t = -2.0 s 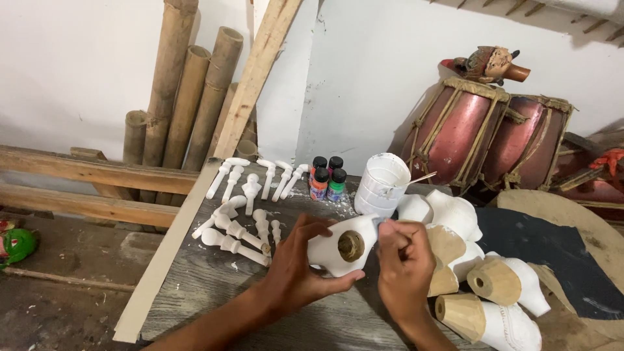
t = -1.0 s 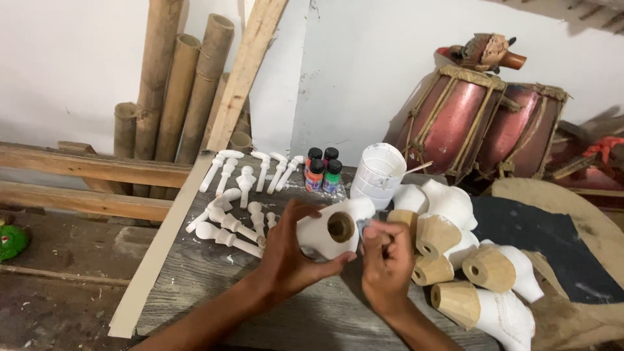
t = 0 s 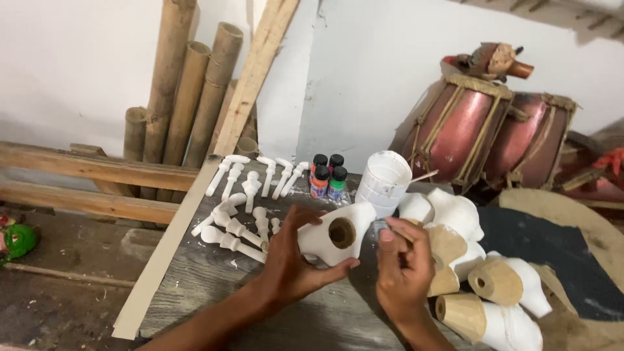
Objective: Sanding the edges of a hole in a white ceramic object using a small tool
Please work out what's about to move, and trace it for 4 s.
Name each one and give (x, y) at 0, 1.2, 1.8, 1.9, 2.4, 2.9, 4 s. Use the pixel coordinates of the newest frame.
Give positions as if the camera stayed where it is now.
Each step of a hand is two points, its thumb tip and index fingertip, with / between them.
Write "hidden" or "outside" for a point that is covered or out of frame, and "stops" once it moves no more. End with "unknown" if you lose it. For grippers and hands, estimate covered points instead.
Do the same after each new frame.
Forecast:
white puppet torso with a round hole: (336, 234) (332, 228) (331, 223) (330, 223) (322, 224) (335, 216) (328, 235)
small folded gray sandpaper: (381, 227) hidden hidden hidden hidden hidden (341, 248)
left hand: (354, 268)/(318, 221) (351, 259)/(312, 213) (337, 238)/(313, 209) (324, 231)/(313, 210) (285, 207)/(299, 207) (343, 242)/(334, 197) (338, 248)/(325, 222)
right hand: (385, 238)/(386, 224) (368, 244)/(353, 210) (369, 240)/(360, 207) (368, 239)/(359, 205) (361, 247)/(349, 213) (366, 242)/(363, 202) (344, 259)/(340, 253)

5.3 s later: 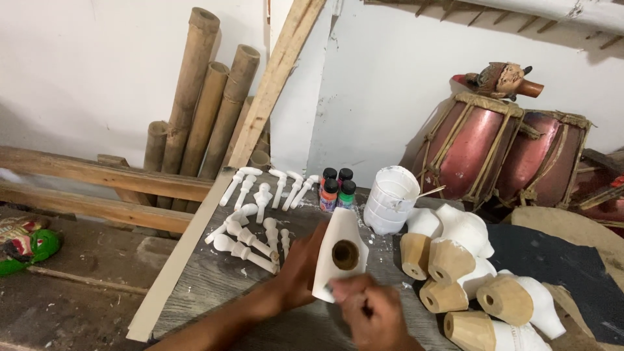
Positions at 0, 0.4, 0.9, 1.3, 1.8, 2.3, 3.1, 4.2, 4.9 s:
white puppet torso with a round hole: (341, 253) (344, 259) (342, 255) (343, 254) (339, 250) (334, 255) (329, 252) stops
small folded gray sandpaper: (331, 289) (336, 282) (332, 283) (324, 291) (333, 284) (346, 279) (337, 286) (342, 286) (346, 281)
left hand: (354, 278)/(341, 234) (353, 273)/(342, 243) (351, 274)/(339, 236) (349, 266)/(337, 243) (347, 261)/(335, 244) (350, 279)/(337, 247) (350, 275)/(333, 243) (345, 271)/(326, 241) (342, 268)/(327, 239)
right hand: (339, 296)/(338, 295) (347, 289)/(343, 276) (338, 290)/(333, 281) (333, 295)/(328, 296) (341, 289)/(336, 282) (353, 283)/(350, 276) (345, 290)/(344, 283) (342, 286)/(343, 283) (348, 280)/(346, 276)

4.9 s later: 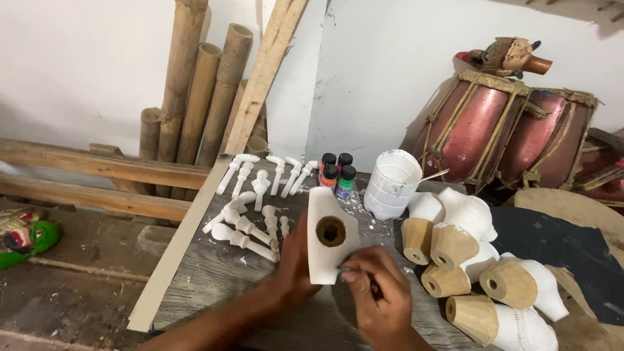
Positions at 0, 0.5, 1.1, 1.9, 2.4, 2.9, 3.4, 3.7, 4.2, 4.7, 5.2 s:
small folded gray sandpaper: (345, 271) (345, 271) (357, 257) (354, 256) (351, 270) (344, 279) (353, 263) (346, 271) (350, 271) (357, 261) (357, 264)
right hand: (348, 270)/(345, 266) (347, 271)/(346, 267) (366, 256)/(362, 255) (363, 257)/(359, 256) (356, 269)/(352, 267) (349, 279)/(345, 274) (358, 264)/(355, 263) (350, 270)/(347, 269) (355, 269)/(352, 268) (371, 262)/(357, 267) (367, 270)/(358, 277)

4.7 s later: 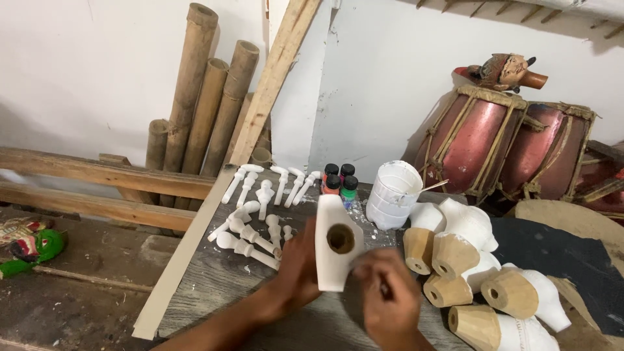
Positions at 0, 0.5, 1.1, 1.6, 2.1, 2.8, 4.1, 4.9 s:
small folded gray sandpaper: (358, 266) (358, 269) (365, 259) (358, 266) (347, 280) (364, 254) (371, 251) (354, 272)
right hand: (372, 267)/(359, 272) (368, 275)/(359, 282) (370, 260)/(368, 257) (363, 267)/(357, 268) (351, 277)/(347, 277) (370, 255)/(367, 254) (377, 253)/(373, 253) (356, 272)/(355, 268)

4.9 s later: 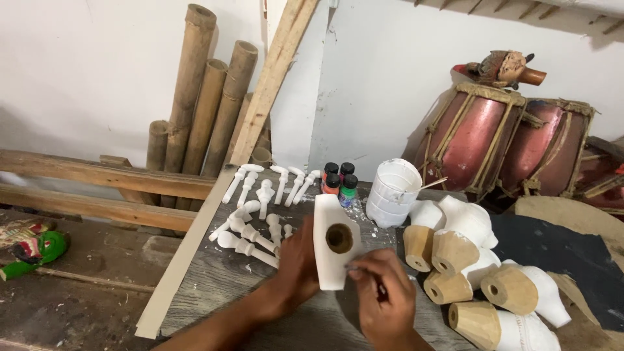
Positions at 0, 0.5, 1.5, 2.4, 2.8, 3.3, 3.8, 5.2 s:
white puppet torso with a round hole: (336, 242) (335, 239) (337, 242) (338, 251) (336, 244) (343, 257) (343, 254) (319, 247)
small folded gray sandpaper: (352, 268) (352, 266) (368, 257) (374, 255) (349, 277) (377, 254) (371, 262) hidden
left hand: (342, 251)/(325, 225) (343, 252)/(326, 220) (347, 255)/(326, 220) (339, 248)/(325, 218) (332, 243)/(320, 224) (346, 257)/(329, 223) (348, 255)/(331, 225) (309, 229)/(337, 220)
right hand: (354, 268)/(353, 264) (357, 266)/(353, 264) (363, 262)/(365, 257) (369, 257)/(366, 257) (355, 279)/(350, 271) (381, 257)/(376, 255) (373, 264)/(375, 259) (351, 289)/(344, 263)

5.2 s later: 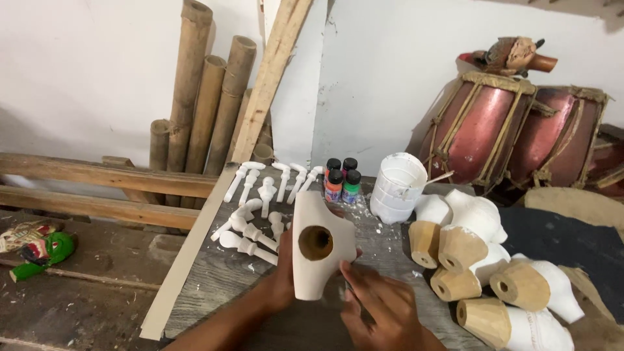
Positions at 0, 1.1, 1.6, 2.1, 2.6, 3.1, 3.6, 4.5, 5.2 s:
white puppet torso with a round hole: (320, 246) (332, 247) (344, 245) (344, 240) (334, 225) (335, 226) (329, 238) (333, 242) (342, 248)
small folded gray sandpaper: hidden (395, 276) (357, 274) (349, 290) (347, 268) (349, 259) (360, 257) (353, 276) (373, 273)
left hand: (309, 228)/(337, 218) (345, 237)/(321, 205) (356, 261)/(341, 216) (354, 266)/(339, 224) (352, 256)/(327, 214) (354, 256)/(325, 213) (354, 259)/(324, 208) (353, 261)/(328, 210) (359, 267)/(333, 214)
right hand: (352, 289)/(345, 263) (373, 258)/(388, 234) (369, 277)/(363, 268) (359, 300)/(354, 297) (354, 271)/(347, 262) (361, 271)/(350, 261) (365, 271)/(358, 262) (365, 295)/(352, 274) (373, 269)/(355, 270)

